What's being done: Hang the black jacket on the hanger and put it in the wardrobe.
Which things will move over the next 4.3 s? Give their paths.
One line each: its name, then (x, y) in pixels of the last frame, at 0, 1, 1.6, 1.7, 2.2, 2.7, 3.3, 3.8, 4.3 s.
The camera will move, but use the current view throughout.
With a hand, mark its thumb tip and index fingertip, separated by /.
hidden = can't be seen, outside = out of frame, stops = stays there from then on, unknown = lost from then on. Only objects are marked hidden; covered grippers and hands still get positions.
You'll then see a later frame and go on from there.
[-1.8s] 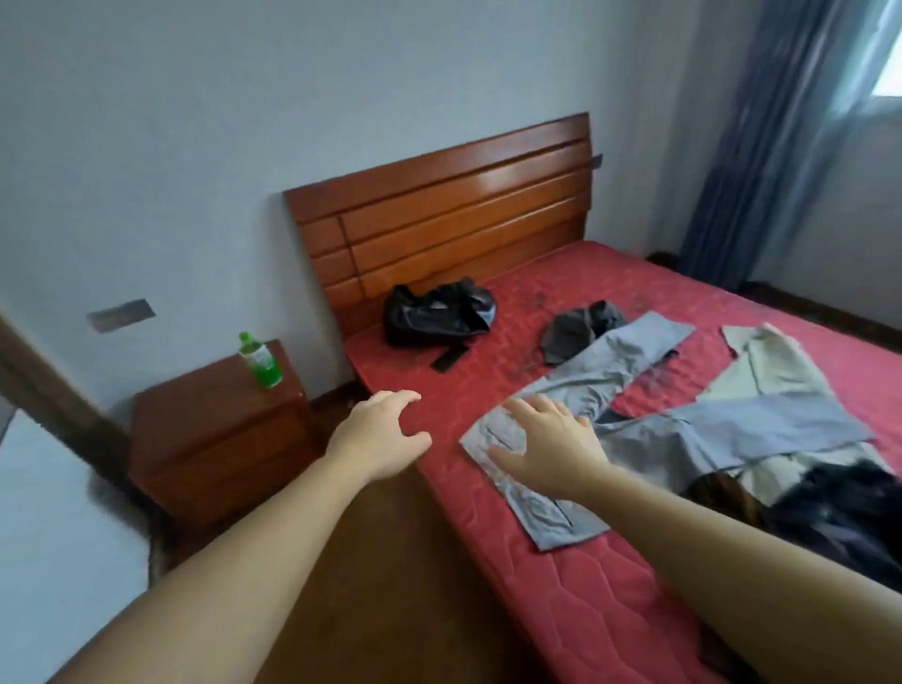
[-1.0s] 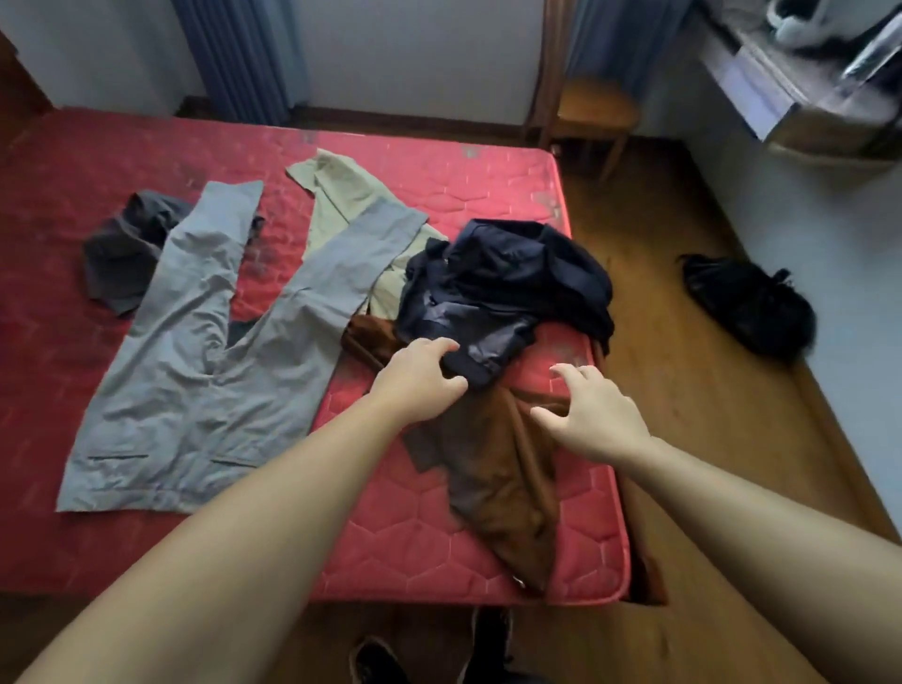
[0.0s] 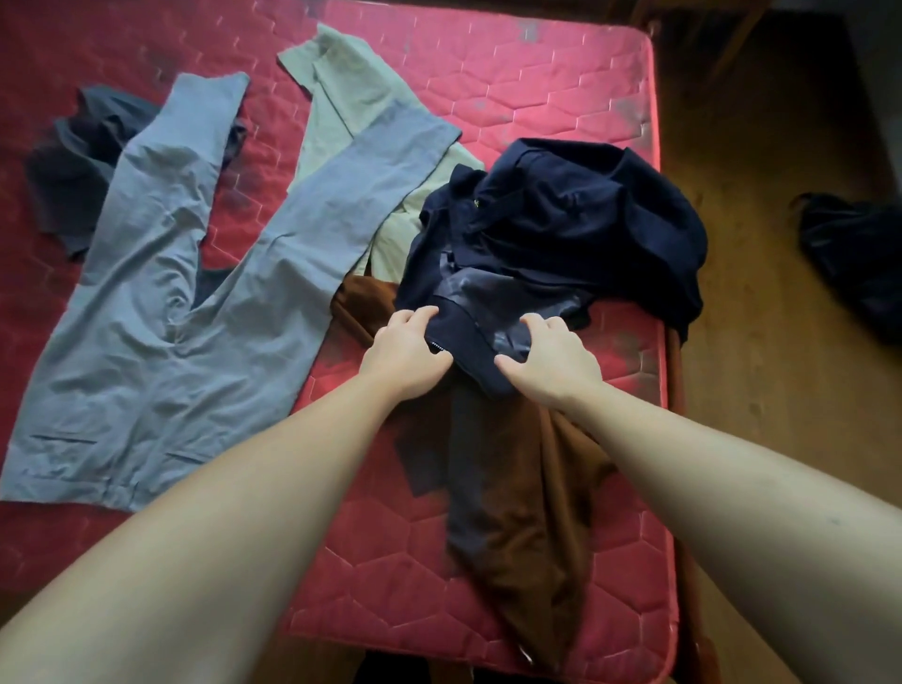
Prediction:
black jacket: (550, 247) (508, 259) (483, 302) (468, 312) (442, 392) (450, 434) (349, 397) (88, 201) hidden
left hand: (443, 351)/(433, 305) (382, 315)/(389, 339) (341, 305)/(354, 292) (314, 314)/(331, 302) (269, 443)/(297, 436) (327, 472)/(360, 438) (139, 259)/(145, 239) unknown
right hand: (497, 354)/(522, 323) (423, 361)/(415, 366) (435, 333)/(453, 342) (460, 332)/(486, 306) (485, 346)/(483, 351) (332, 375)/(372, 367) (95, 225)/(116, 218) unknown

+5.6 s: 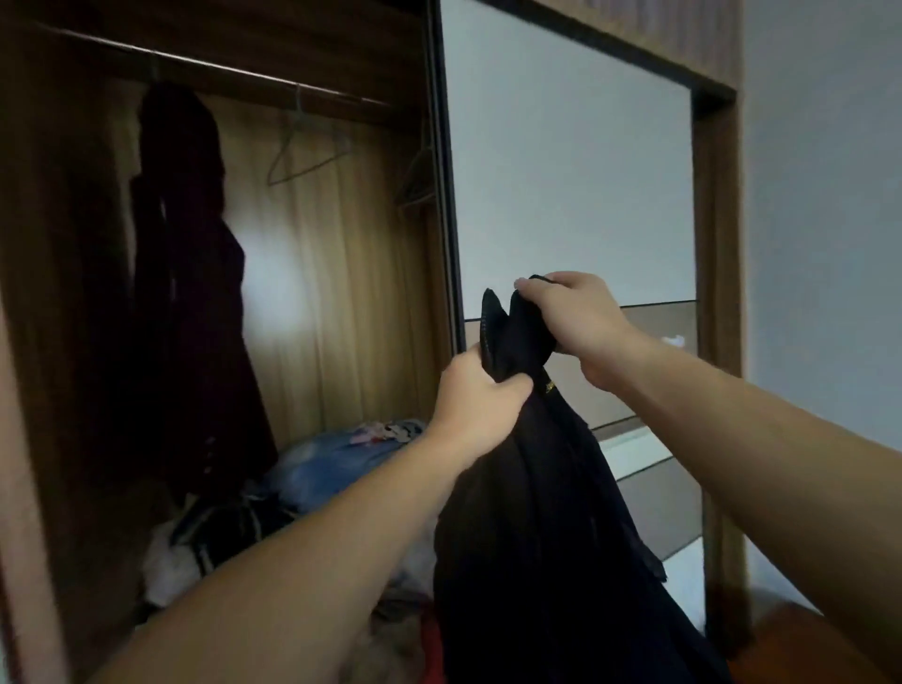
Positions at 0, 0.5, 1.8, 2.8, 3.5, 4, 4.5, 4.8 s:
black jacket: (543, 529) (368, 451) (297, 294) (271, 298) (273, 345) (320, 432) (311, 492) (306, 532)
blue wire hanger: (303, 148) (303, 148) (311, 157) (292, 160) (347, 256) (350, 274) (307, 239) (288, 270)
left hand: (524, 378)/(522, 374) (378, 311)/(377, 294) (295, 222)/(294, 214) (270, 228)/(272, 220) (271, 245)/(272, 234) (312, 306)/(315, 306) (291, 370)/(295, 361) (308, 425)/(316, 410)
right hand: (516, 290)/(523, 298) (383, 262)/(377, 280) (341, 164)/(331, 129) (308, 197)/(325, 177) (297, 203)/(313, 235) (329, 277)/(340, 287) (299, 243)/(296, 270) (293, 275)/(291, 315)

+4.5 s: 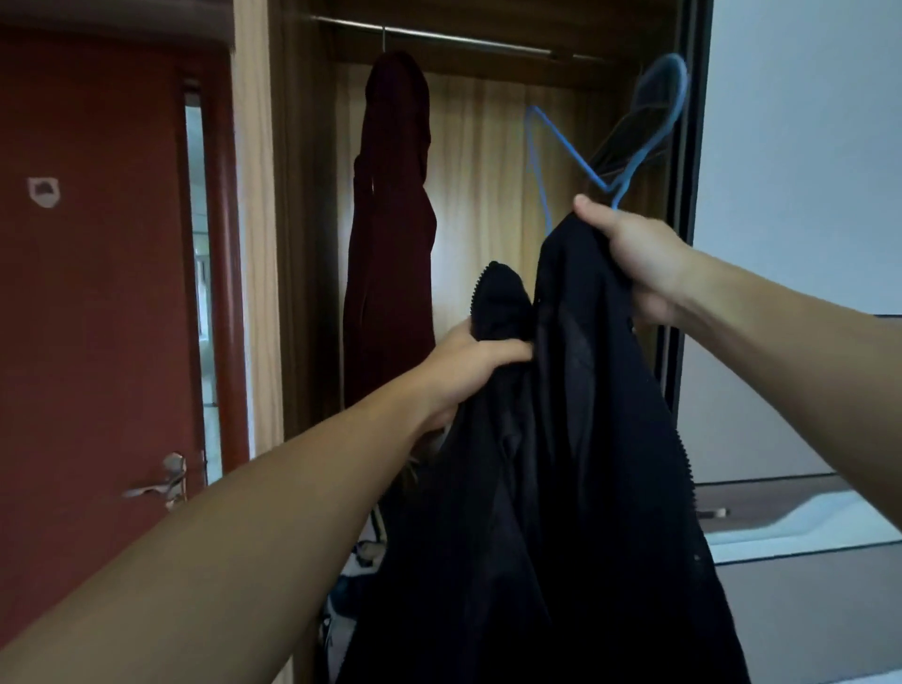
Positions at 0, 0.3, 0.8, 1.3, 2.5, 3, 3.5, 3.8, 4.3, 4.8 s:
black jacket: (550, 494) (546, 540) (521, 566) (566, 562) (578, 575) (595, 559) (581, 586) (579, 598) (590, 606) (625, 619)
blue wire hanger: (592, 197) (580, 231) (595, 328) (653, 197) (620, 207) (580, 386) (640, 424) (665, 464) (681, 495) (643, 524)
left hand: (537, 351)/(534, 341) (547, 416)/(551, 399) (536, 408)/(533, 408) (543, 398)/(538, 399) (576, 439)/(559, 437) (561, 399)/(571, 408) (522, 376)/(525, 393) (470, 324)/(465, 342) (465, 329)/(463, 344) (571, 351)/(568, 370)
right hand: (569, 204)/(553, 237) (556, 241)/(547, 289) (605, 272)/(594, 299) (738, 148)/(765, 186) (700, 145)/(719, 178) (646, 358)/(632, 396) (666, 358)/(696, 402) (661, 393)/(718, 422) (643, 423)/(718, 454) (585, 449)/(645, 465)

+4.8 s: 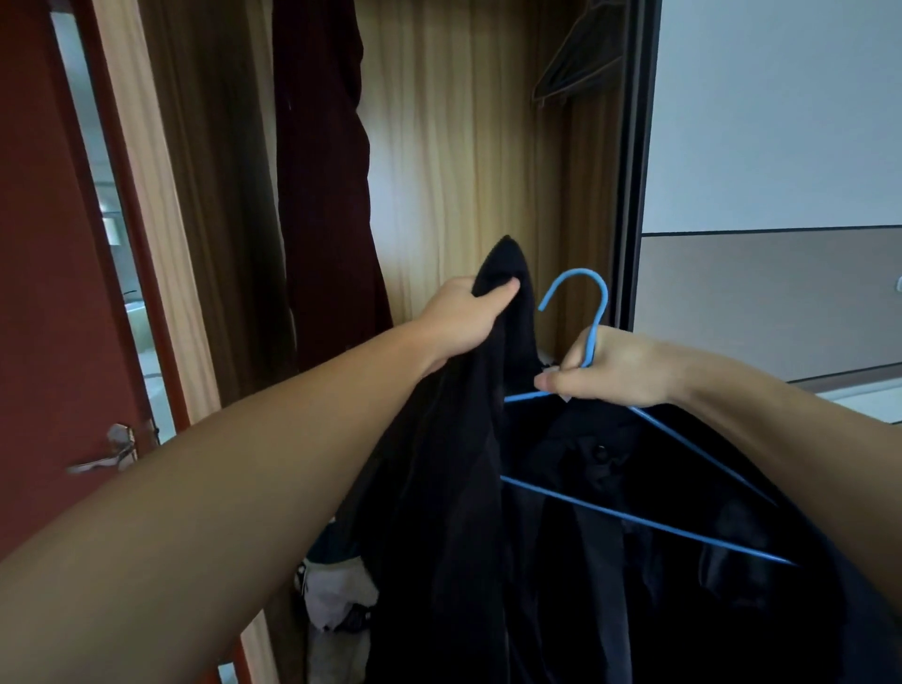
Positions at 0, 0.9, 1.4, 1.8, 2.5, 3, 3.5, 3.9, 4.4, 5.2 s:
black jacket: (578, 536) (557, 540) (548, 535) (535, 538) (532, 564) (525, 567) (572, 585) (567, 568) (545, 550) (586, 473)
blue wire hanger: (592, 444) (586, 435) (537, 413) (523, 408) (518, 426) (543, 426) (537, 447) (538, 426) (521, 423) (549, 335)
left hand: (519, 276)/(518, 298) (544, 334)/(523, 378) (502, 348)/(477, 375) (489, 348)/(481, 348) (482, 369)/(464, 364) (526, 372)/(510, 362) (519, 439)/(510, 451) (515, 404)/(506, 410) (491, 387)/(481, 411) (496, 333)/(462, 330)
right hand: (536, 377)/(597, 388) (538, 365)/(604, 379) (578, 380)/(589, 362) (615, 374)/(605, 342) (644, 453)/(653, 440) (569, 433)/(571, 433) (555, 480)/(555, 476) (612, 438)/(612, 430) (555, 406)/(563, 419) (593, 317)/(611, 324)

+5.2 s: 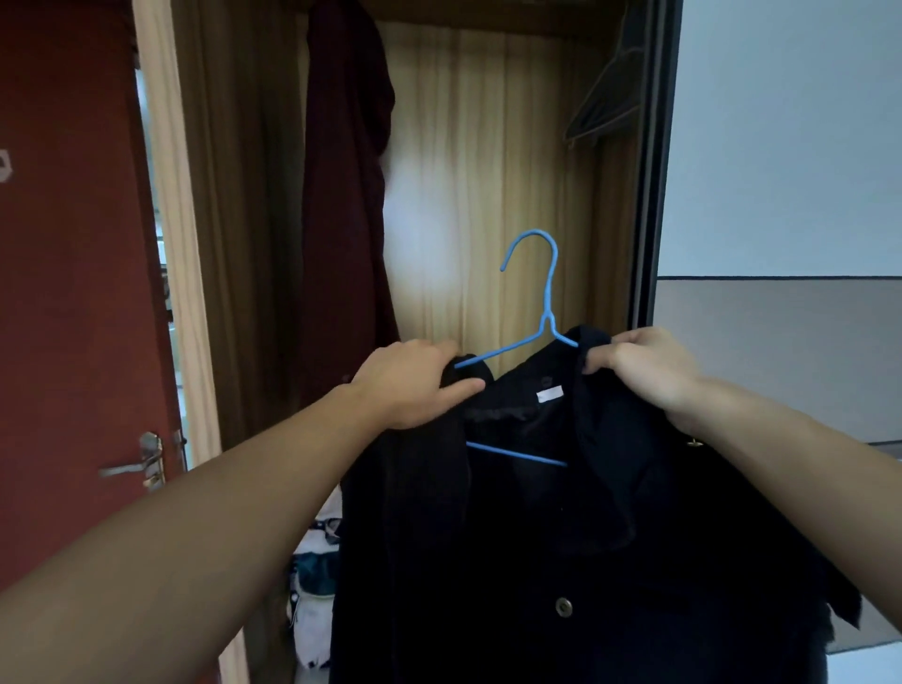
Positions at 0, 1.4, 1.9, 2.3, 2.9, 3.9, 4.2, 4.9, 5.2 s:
black jacket: (564, 536) (535, 318) (577, 297) (565, 249) (495, 186) (455, 157) (461, 165) (471, 162) (453, 166)
blue wire hanger: (536, 381) (480, 161) (504, 133) (550, 60) outside (447, 9) (439, 32) (437, 34) (419, 27)
left hand: (481, 375)/(452, 369) (579, 179)/(571, 187) (604, 182)/(608, 189) (565, 106)/(552, 125) (445, 127)/(428, 89) (428, 136)/(422, 99) (425, 140)/(420, 106) (424, 134)/(416, 95) (412, 130)/(399, 106)
right hand: (582, 365)/(597, 374) (548, 144)/(569, 198) (575, 207)/(561, 208) (572, 121)/(564, 116) (496, 71)/(496, 63) (454, 76)/(454, 76) (460, 72)/(467, 70) (462, 34)/(469, 34) (446, 33)/(452, 28)

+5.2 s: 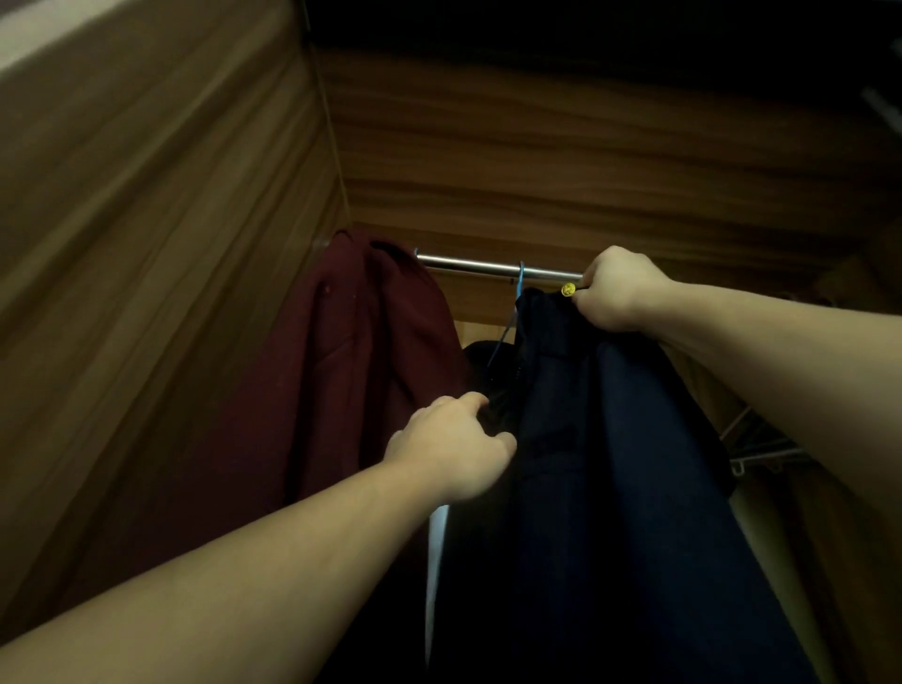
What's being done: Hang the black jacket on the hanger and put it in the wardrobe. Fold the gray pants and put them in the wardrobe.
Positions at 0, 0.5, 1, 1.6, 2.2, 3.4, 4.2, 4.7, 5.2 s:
black jacket: (585, 501) (573, 528) outside outside hidden hidden hidden hidden hidden
blue wire hanger: (516, 307) (517, 293) (526, 278) (526, 278) hidden hidden hidden hidden hidden
left hand: (512, 430)/(487, 391) (501, 454)/(473, 411) outside/(589, 569) outside unknown
right hand: (574, 295)/(579, 293) (572, 308)/(580, 300) (604, 542)/(627, 536) outside unknown

